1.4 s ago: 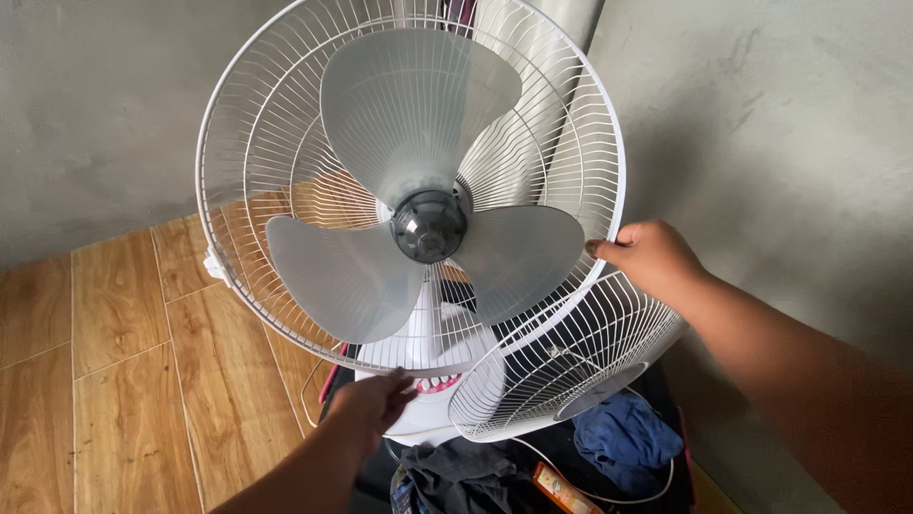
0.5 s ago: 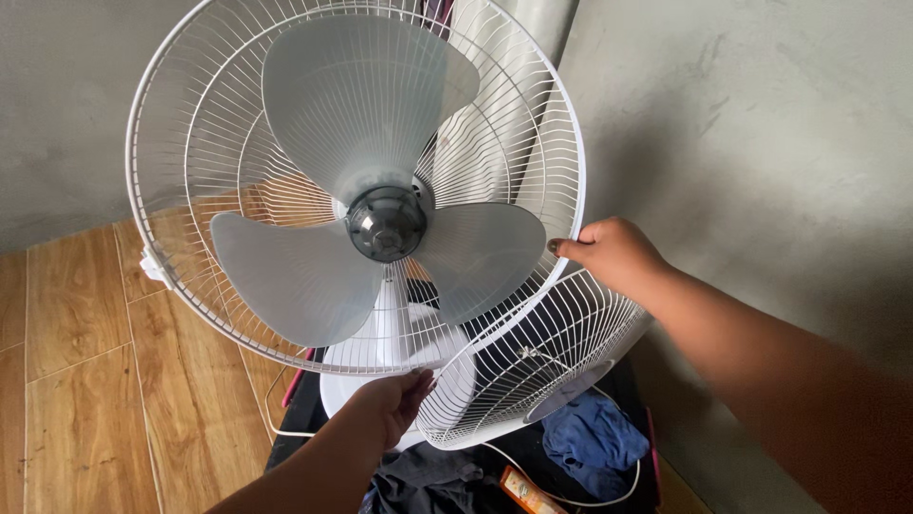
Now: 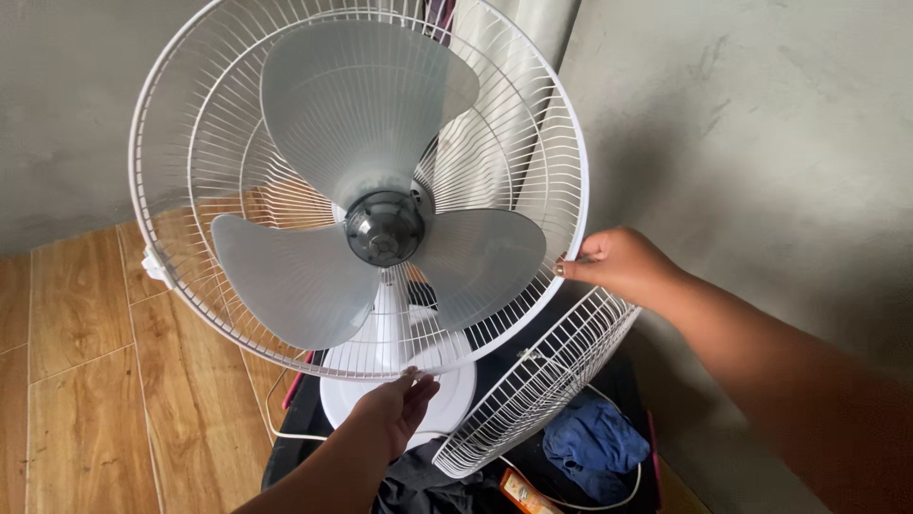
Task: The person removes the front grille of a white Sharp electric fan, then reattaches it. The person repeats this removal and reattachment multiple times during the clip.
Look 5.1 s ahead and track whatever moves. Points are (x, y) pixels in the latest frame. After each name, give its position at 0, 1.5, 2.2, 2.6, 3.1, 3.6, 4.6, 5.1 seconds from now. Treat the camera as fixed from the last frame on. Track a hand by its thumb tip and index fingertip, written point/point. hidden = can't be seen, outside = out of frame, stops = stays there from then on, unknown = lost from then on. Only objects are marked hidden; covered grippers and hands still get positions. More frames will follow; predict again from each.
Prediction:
white wire front grille with Sharp badge: (542, 383) (534, 363) stops
white plastic grille retaining ring: (358, 164) (375, 176) (373, 172) (376, 177) (377, 180) (380, 179) (377, 174) (369, 171)
left hand: (410, 372)/(421, 378) (265, 322)/(264, 333) (239, 315)/(239, 319) (211, 287)/(209, 290) (212, 290)/(212, 298) (215, 302)/(223, 307) (341, 368)/(342, 375) (402, 375)/(412, 379)

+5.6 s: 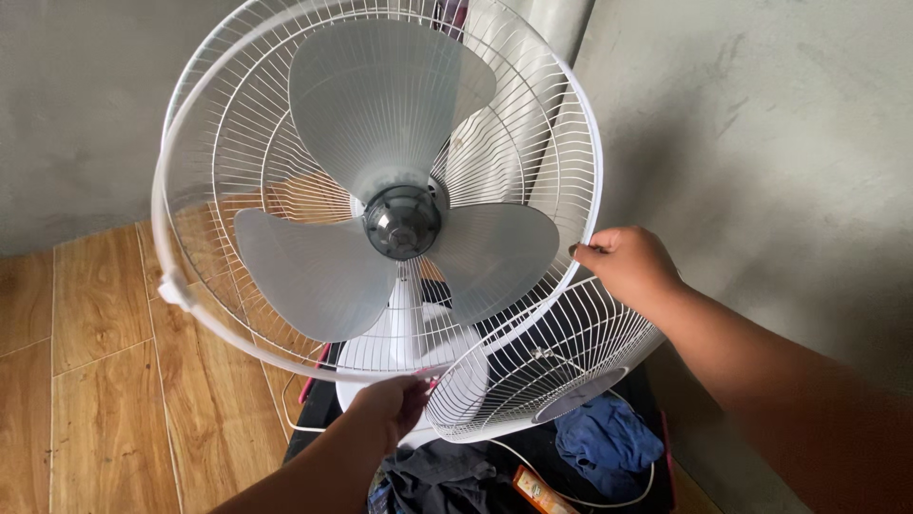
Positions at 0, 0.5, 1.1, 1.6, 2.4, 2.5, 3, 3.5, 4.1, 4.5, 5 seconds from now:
white wire front grille with Sharp badge: (551, 363) (552, 361) (547, 358) (543, 332) (536, 307) (536, 305) (532, 308) (527, 307) (532, 307) (566, 322) (567, 376)
white plastic grille retaining ring: (377, 180) (381, 175) (388, 179) (391, 201) (386, 217) (386, 218) (378, 220) (379, 220) (382, 221) (374, 212) (391, 176)
left hand: (415, 381)/(420, 384) (373, 374)/(381, 371) (247, 303)/(262, 305) (189, 239)/(209, 261) (250, 23)/(258, 34) (274, 11)/(276, 24) outside/(364, 6) outside outside outside (379, 346)/(376, 386)
right hand: (577, 252)/(580, 256) (576, 253)/(579, 259) (568, 233)/(575, 252) (571, 190)/(572, 206) (554, 108)/(556, 136) (555, 106)/(556, 135) (551, 101)/(560, 147) (547, 113)/(565, 156) (555, 135)/(575, 135) (619, 172)/(626, 176) (588, 251)/(588, 241)

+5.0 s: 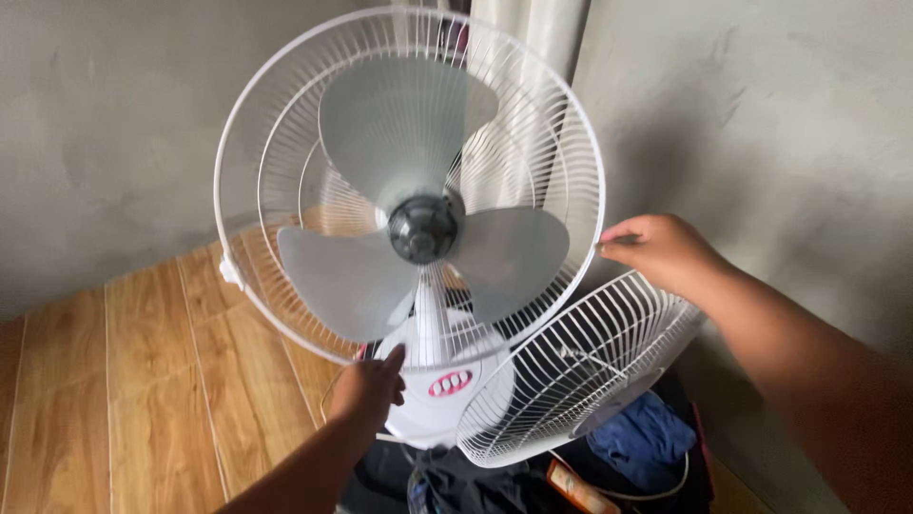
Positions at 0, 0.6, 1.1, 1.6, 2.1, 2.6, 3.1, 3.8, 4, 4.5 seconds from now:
white wire front grille with Sharp badge: (585, 371) (574, 366) (574, 368) (568, 370) (570, 370) (569, 378) (570, 376) (558, 382) (570, 392) (465, 297)
white plastic grille retaining ring: (409, 190) (413, 167) (410, 165) (401, 165) (402, 170) (399, 168) (409, 173) (407, 181) (408, 194) (404, 237)
left hand: (403, 350)/(402, 388) (380, 351)/(385, 353) (414, 353)/(420, 356) (441, 357)/(445, 363) (441, 360)/(447, 366) (437, 359)/(443, 366) (364, 344)/(372, 357) (289, 299)/(282, 318) (265, 296)/(249, 305) (246, 188)/(279, 240)
right hand: (598, 250)/(598, 241) (598, 248)/(604, 257) (592, 253)/(600, 259) (592, 259)/(595, 259) (589, 261)/(595, 265) (589, 268)/(588, 265) (589, 262)/(598, 268) (552, 280)/(585, 294) (548, 272)/(598, 298) (535, 66)/(567, 132)

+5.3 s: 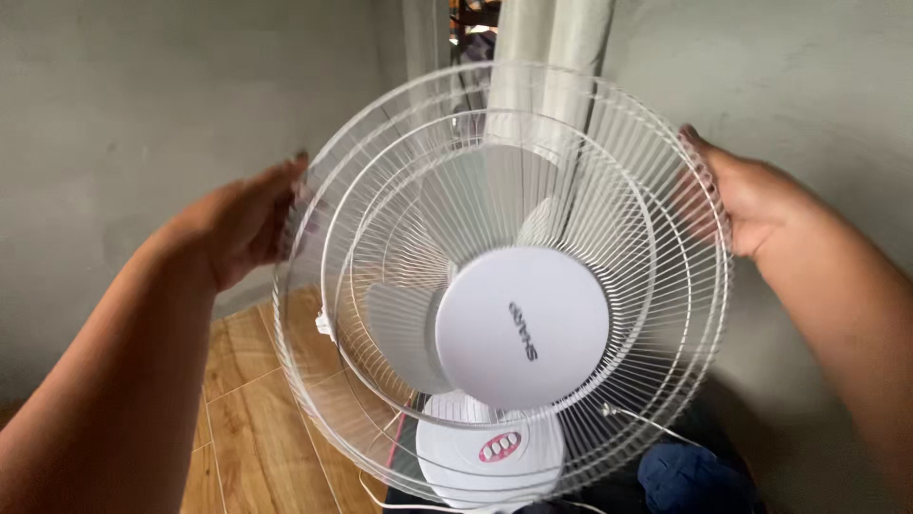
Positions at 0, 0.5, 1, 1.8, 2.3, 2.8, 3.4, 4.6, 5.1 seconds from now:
white wire front grille with Sharp badge: (508, 293) (508, 264) (555, 292) (521, 251) (515, 255) (513, 250) (516, 249) (519, 267) (530, 279)
white plastic grille retaining ring: (488, 268) (488, 268) (488, 268) (488, 268) (488, 268) (488, 268) (488, 268) (514, 252) (500, 260)
left hand: (290, 157)/(323, 196) (297, 200)/(314, 226) (469, 84)/(422, 152) (363, 190)/(334, 187) (374, 200)/(348, 192) (381, 197)/(347, 190) (385, 186)/(344, 178) (383, 189)/(346, 191) (390, 155)/(366, 138)
right hand: (687, 130)/(664, 170) (702, 251)/(694, 271) (722, 101)/(689, 128) (708, 137)/(685, 151) (680, 154)/(674, 174) (671, 150)/(662, 168) (664, 152)/(656, 168) (660, 159)/(640, 179) (663, 167)/(642, 179)

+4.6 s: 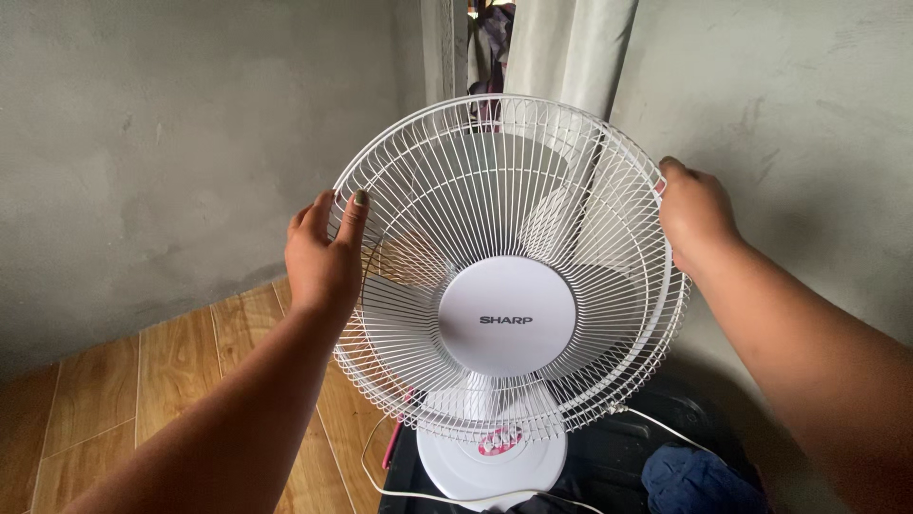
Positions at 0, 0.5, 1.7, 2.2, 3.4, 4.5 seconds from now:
left hand: (362, 196)/(329, 193) (365, 163)/(346, 141) (484, 194)/(449, 121) (471, 185)/(434, 130) (465, 162)/(416, 128) (462, 157)/(414, 123)
right hand: (668, 164)/(646, 183) (673, 170)/(649, 182) (668, 156)/(659, 171) (655, 150)/(644, 165) (628, 330)/(603, 339) (655, 331)/(629, 329)

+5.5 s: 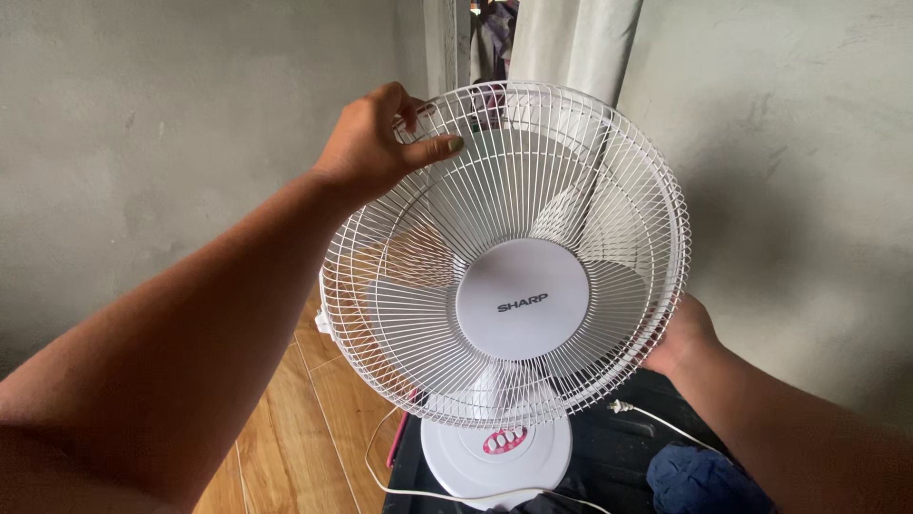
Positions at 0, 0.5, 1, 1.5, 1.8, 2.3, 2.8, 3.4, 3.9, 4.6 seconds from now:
left hand: (461, 155)/(410, 128) (461, 158)/(412, 130) (475, 156)/(420, 129) (469, 159)/(418, 127) (467, 161)/(411, 138) (464, 163)/(417, 121) (467, 156)/(420, 123) (468, 159)/(422, 124) (469, 163)/(419, 143) (421, 113)/(424, 118)
right hand: (657, 282)/(626, 285) (645, 276)/(623, 276) (663, 281)/(638, 280) (689, 246)/(659, 244) (682, 218)/(651, 218) (664, 172)/(633, 182) (591, 153)/(601, 123) (537, 153)/(551, 95) (535, 149)/(546, 115) (542, 142)/(561, 112)

